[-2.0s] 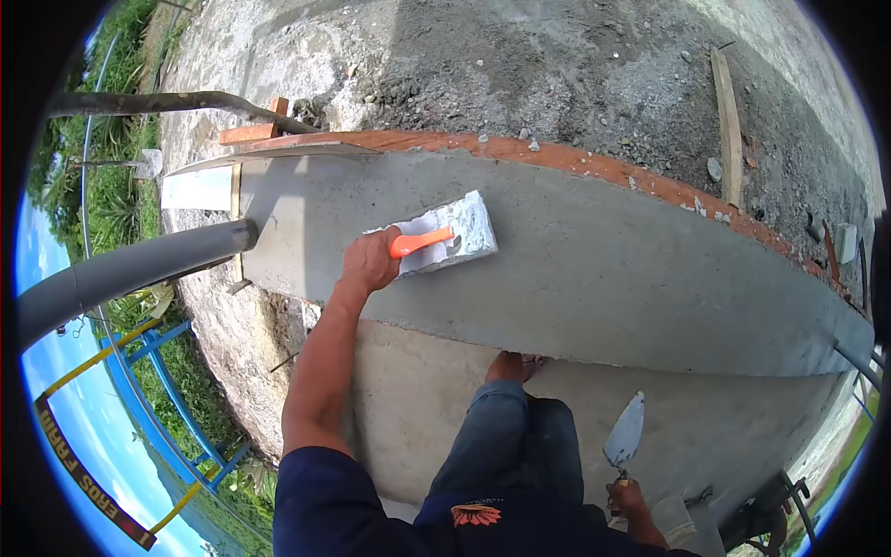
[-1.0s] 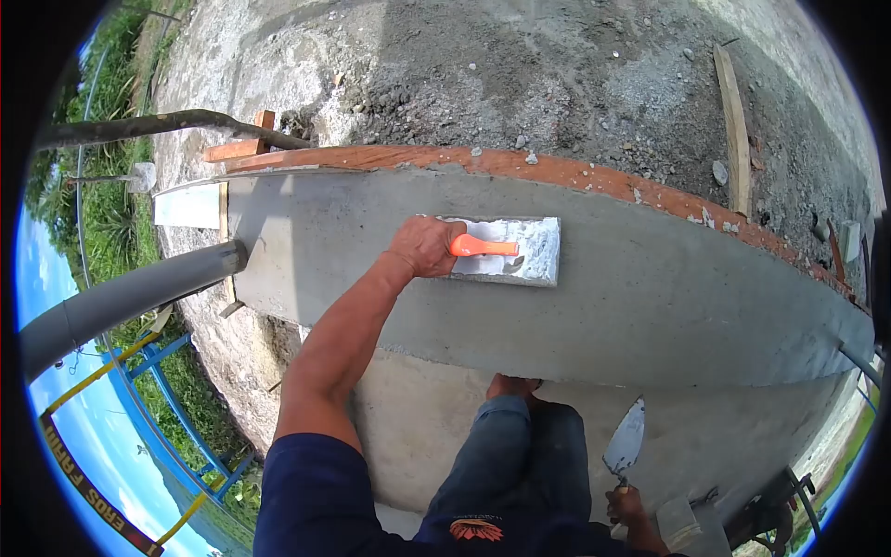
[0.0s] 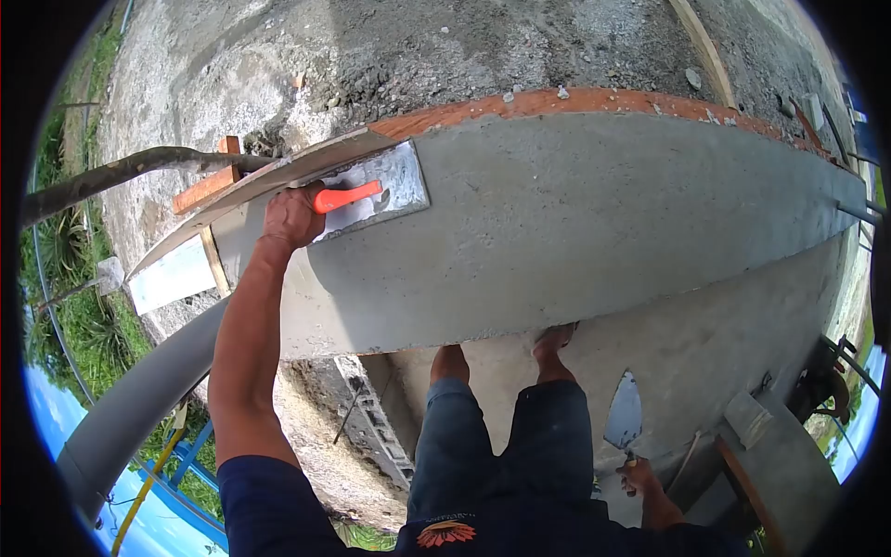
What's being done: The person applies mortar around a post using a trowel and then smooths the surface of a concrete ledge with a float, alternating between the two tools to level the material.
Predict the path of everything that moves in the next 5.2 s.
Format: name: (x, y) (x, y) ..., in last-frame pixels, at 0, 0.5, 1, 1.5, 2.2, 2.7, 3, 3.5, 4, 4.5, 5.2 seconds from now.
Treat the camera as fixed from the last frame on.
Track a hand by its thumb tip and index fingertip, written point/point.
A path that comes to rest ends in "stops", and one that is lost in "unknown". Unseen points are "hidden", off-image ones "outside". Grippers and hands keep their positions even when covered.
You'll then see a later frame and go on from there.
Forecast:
rectangular float with orange handle: (362, 195) (525, 268) (354, 227) (460, 295) (612, 298) (615, 280) (641, 281) (559, 141) (645, 141) (738, 232) (758, 215)
pointed trowel with yellow handle: (625, 422) (614, 424) (608, 423) (613, 431) (609, 435) (611, 443) (637, 441) (643, 422) (675, 407) (666, 414) (693, 394)
left hand: (321, 202)/(320, 200) (492, 283)/(496, 274) (324, 255)/(323, 246) (425, 325)/(419, 320) (582, 322)/(576, 314) (602, 309)/(595, 299) (626, 310)/(614, 298) (548, 164)/(541, 159) (621, 145)/(615, 137) (720, 223)/(716, 219) (752, 210)/(744, 205)
right hand: (617, 472)/(625, 471) (600, 478)/(609, 476) (598, 476)/(606, 474) (603, 481)/(609, 479) (599, 484)/(606, 483) (601, 485)/(606, 483) (622, 482)/(626, 480) (630, 466)/(635, 466) (662, 454)/(668, 454) (652, 464)/(657, 464) (686, 436)/(689, 435)

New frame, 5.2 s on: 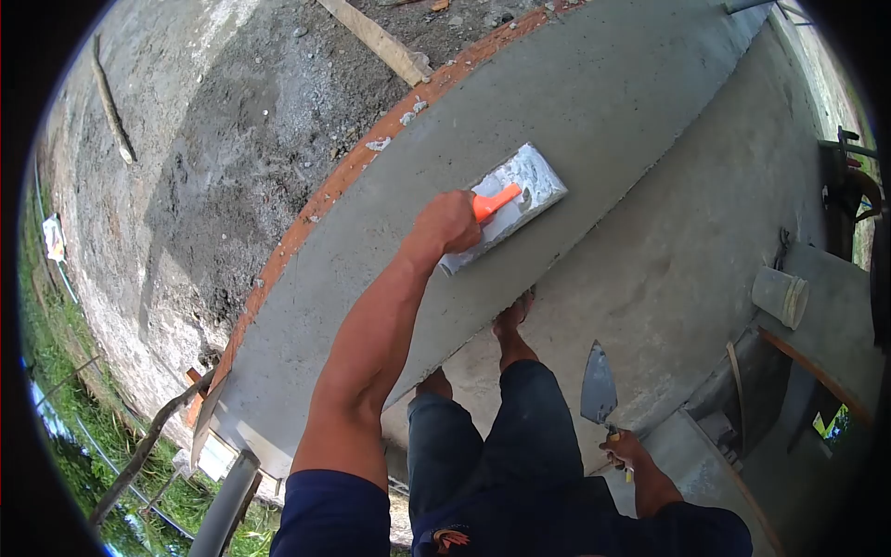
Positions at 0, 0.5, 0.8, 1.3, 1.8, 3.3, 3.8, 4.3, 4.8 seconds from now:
rectangular float with orange handle: (498, 206) (501, 135) (581, 204) (283, 370) (415, 201) (612, 268) (318, 362) (340, 410) (392, 363)
pointed trowel with yellow handle: (600, 395) (609, 393) (621, 396) (616, 390) (596, 388) (634, 386) (608, 393) (627, 398) (626, 373)
left hand: (472, 220)/(464, 217) (476, 152)/(470, 153) (553, 228)/(544, 219) (293, 385)/(293, 386) (399, 226)/(396, 219) (590, 302)/(578, 289) (328, 383)/(326, 375) (355, 427)/(351, 425) (377, 393)/(373, 383)
right hand: (601, 447)/(607, 443) (609, 443)/(616, 439) (621, 444)/(627, 441) (627, 437)/(633, 433) (605, 440)/(612, 435) (634, 436)/(642, 432) (616, 444)/(623, 439) (635, 446)/(641, 442) (648, 419)/(654, 414)

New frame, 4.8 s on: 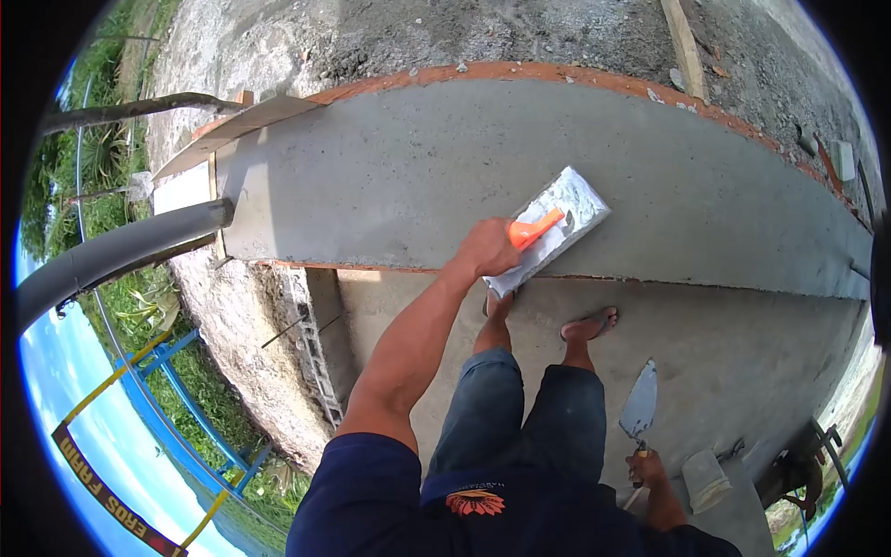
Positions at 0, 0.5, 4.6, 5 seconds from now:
rectangular float with orange handle: (546, 230) (372, 195) hidden hidden
left hand: (502, 242)/(499, 232) (370, 217)/(370, 213) unknown

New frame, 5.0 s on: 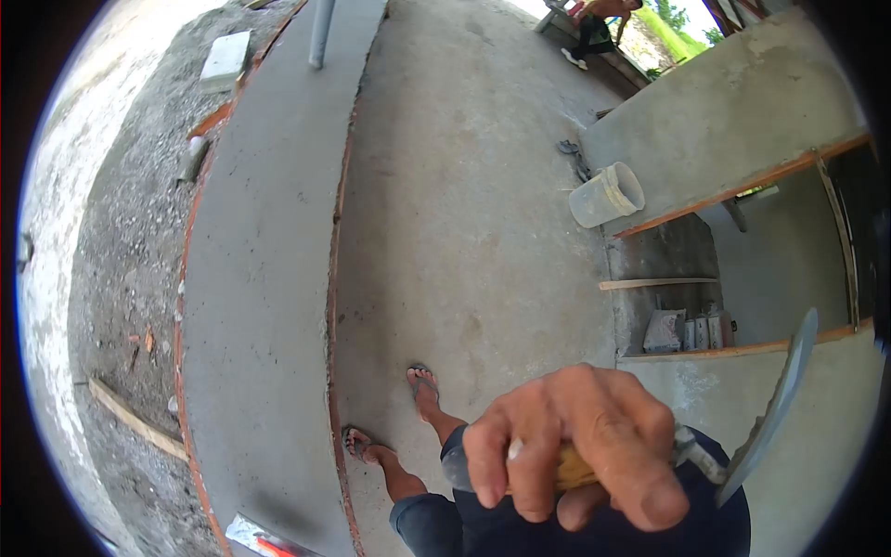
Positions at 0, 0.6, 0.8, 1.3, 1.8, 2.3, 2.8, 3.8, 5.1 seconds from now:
rectangular float with orange handle: hidden (262, 555) (254, 513) (379, 393) (268, 540) (324, 319) (279, 456) (249, 338) (270, 312)
pointed trowel with yellow handle: hidden (501, 330) (487, 328) (488, 317) (483, 342) (491, 338) (512, 309) (471, 263) (491, 269)

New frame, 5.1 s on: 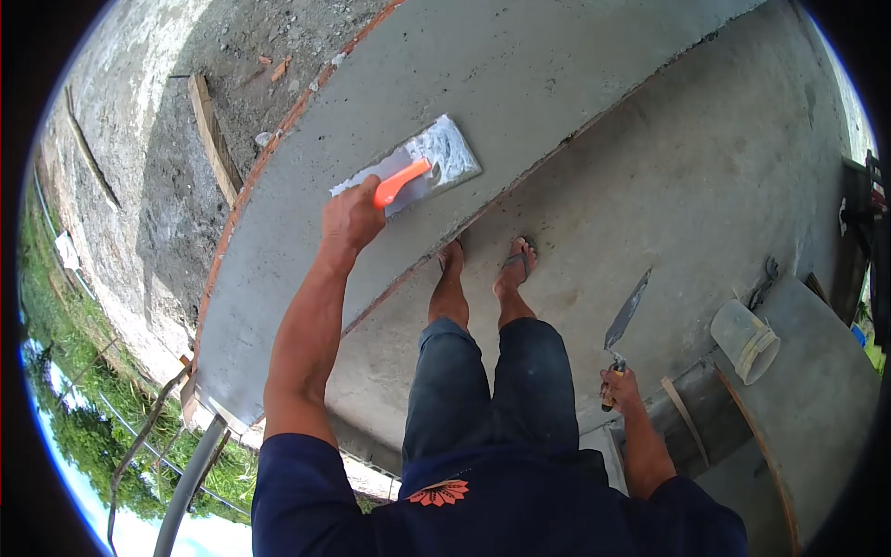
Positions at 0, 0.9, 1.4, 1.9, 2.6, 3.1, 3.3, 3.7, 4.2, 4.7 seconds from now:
rectangular float with orange handle: (411, 171) (269, 281) (308, 202) (391, 180) (394, 191) (424, 200) (444, 209) (443, 216) (437, 207) (349, 224)
pointed trowel with yellow handle: (624, 322) (607, 325) (604, 328) (597, 336) (622, 303) hidden hidden hidden (845, 421) (623, 320)
left hand: (373, 200)/(369, 194) (275, 294)/(272, 293) (304, 226)/(296, 224) (387, 237)/(382, 217) (407, 243)/(388, 219) (440, 243)/(424, 223) (462, 261)/(436, 227) (456, 267)/(430, 237) (452, 268)/(426, 237) (362, 262)/(352, 265)
right hand: (602, 372)/(611, 373) (593, 380)/(601, 380) (586, 384)/(595, 387) (579, 385)/(584, 387) (588, 355)/(593, 358) unknown

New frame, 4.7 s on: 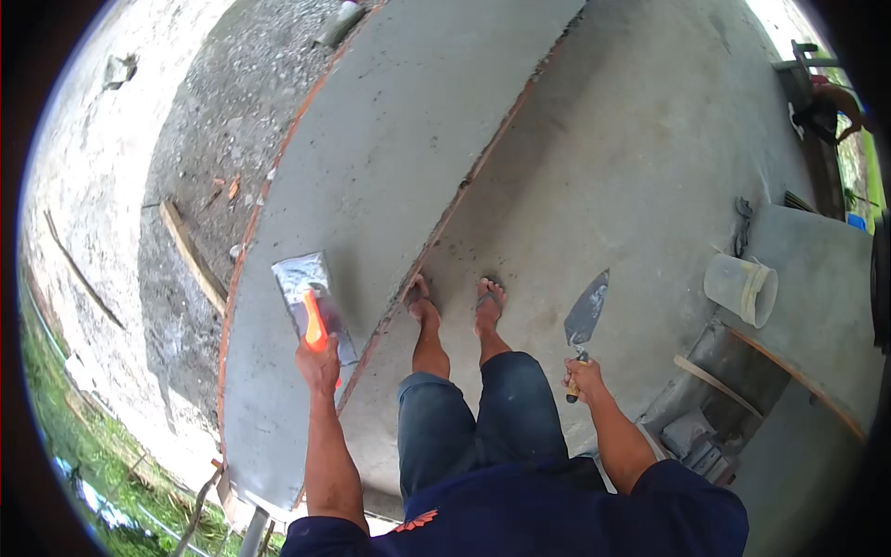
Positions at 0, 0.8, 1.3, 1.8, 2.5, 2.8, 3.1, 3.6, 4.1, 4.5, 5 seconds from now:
rectangular float with orange handle: (312, 309) (283, 246) (239, 232) (260, 354) (452, 268) (332, 285) hidden hidden hidden hidden hidden
pointed trowel with yellow handle: (585, 320) (565, 310) (551, 298) (542, 326) (620, 348) (627, 394) (618, 393) (648, 364) (628, 370) (622, 365) (608, 380)
left hand: (330, 337)/(324, 341) (271, 278)/(268, 270) (235, 256)/(229, 252) (267, 370)/(266, 367) (433, 298)/(419, 287) (356, 330)/(338, 304) (432, 336)/(408, 305) (428, 349)/(404, 323) (438, 359)/(414, 338) (431, 367)/(409, 350) (385, 385)/(365, 374)
right hand: (565, 361)/(569, 365) (558, 359)/(566, 363) (551, 353)/(559, 354) (548, 378)/(556, 377) (600, 402)/(608, 404) (604, 421)/(606, 431) (602, 417)/(606, 422) (618, 391)/(620, 391) (607, 406)/(610, 407) (604, 404)/(603, 405) (592, 421)/(593, 420)

